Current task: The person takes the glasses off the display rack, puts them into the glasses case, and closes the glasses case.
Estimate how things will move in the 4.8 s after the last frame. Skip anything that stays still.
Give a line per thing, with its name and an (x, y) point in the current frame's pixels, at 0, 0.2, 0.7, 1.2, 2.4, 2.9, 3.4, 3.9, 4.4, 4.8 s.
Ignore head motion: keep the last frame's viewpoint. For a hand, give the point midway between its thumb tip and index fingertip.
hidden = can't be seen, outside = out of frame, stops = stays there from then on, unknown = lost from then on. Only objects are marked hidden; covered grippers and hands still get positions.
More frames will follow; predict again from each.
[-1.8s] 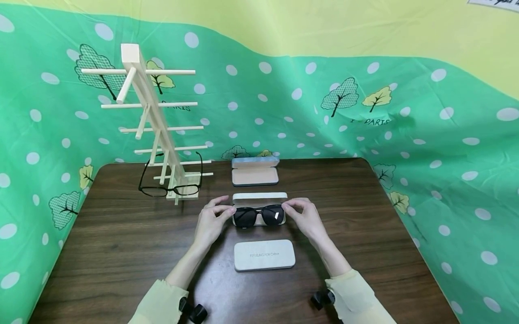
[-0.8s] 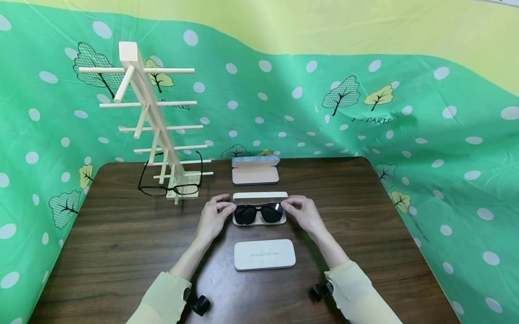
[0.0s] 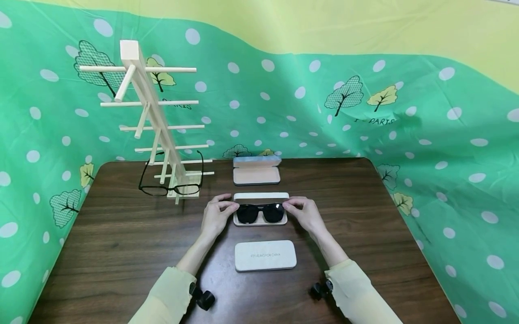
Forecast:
left hand: (245, 206) (245, 206) (244, 206) (244, 206) (243, 206) (238, 202) (237, 193) (238, 192) (243, 193) (245, 194)
right hand: (292, 206) (292, 207) (292, 207) (292, 208) (293, 207) (293, 206) (296, 194) (296, 192) (293, 194) (290, 196)

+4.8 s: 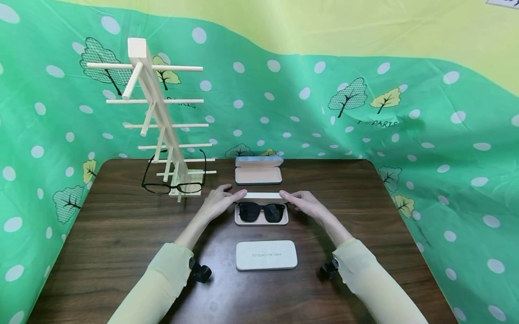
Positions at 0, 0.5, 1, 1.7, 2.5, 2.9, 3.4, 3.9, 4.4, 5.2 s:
left hand: (247, 194) (246, 190) (249, 198) (250, 200) (249, 202) stops

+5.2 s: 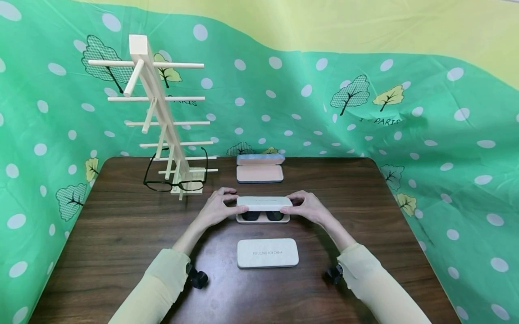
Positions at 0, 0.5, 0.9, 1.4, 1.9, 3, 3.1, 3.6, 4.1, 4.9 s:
left hand: (250, 203) (250, 204) (250, 204) (250, 205) (250, 209) (249, 210) (248, 207) (242, 204) (234, 201) (217, 210)
right hand: (292, 205) (291, 206) (290, 206) (290, 207) (290, 210) (288, 208) (289, 205) (294, 197) (290, 187) (268, 184)

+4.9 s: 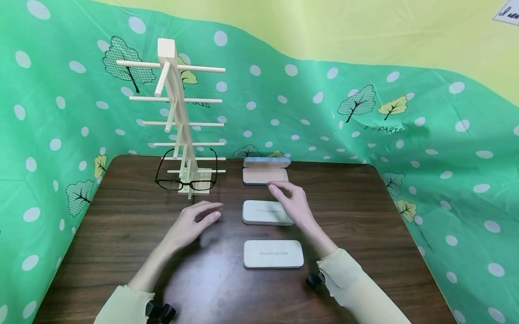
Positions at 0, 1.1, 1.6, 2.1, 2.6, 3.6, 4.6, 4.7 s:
left hand: (227, 210) (198, 211) (188, 207) (171, 197) (159, 185) (167, 181) stops
right hand: (277, 186) (251, 184) (243, 182) (235, 183) (228, 182) (222, 180) stops

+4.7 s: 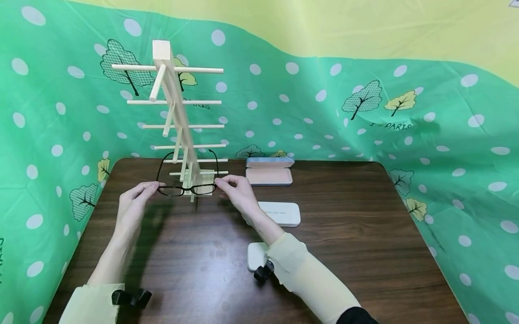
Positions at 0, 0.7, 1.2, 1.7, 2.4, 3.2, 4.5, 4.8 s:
black-framed clear glasses: (187, 189) (191, 194) (198, 201) (212, 204) (229, 204) (239, 199) (253, 194) (256, 194)
left hand: (167, 184) (169, 192) (176, 204) (192, 214) (210, 215) (219, 200) (233, 188) (237, 187)
right hand: (221, 183) (226, 184) (232, 186) (243, 186) (258, 185) (272, 186) (287, 189) (290, 188)

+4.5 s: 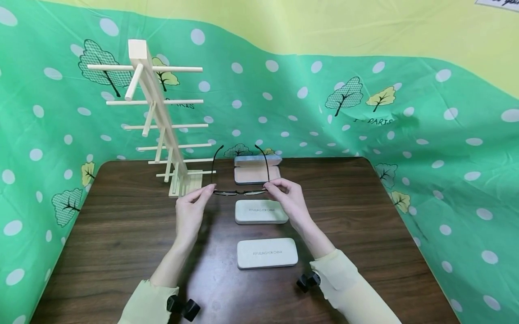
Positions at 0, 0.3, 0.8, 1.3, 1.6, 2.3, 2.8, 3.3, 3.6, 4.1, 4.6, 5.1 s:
black-framed clear glasses: (240, 193) (242, 192) (244, 191) (246, 191) (246, 191) (247, 189) stops
left hand: (220, 186) (223, 185) (224, 183) (225, 178) (225, 178) (227, 177) (228, 176) (230, 177) (230, 178) (230, 178) (230, 178) (233, 181)
right hand: (273, 186) (276, 185) (277, 182) (281, 177) (281, 175) (282, 172) stops

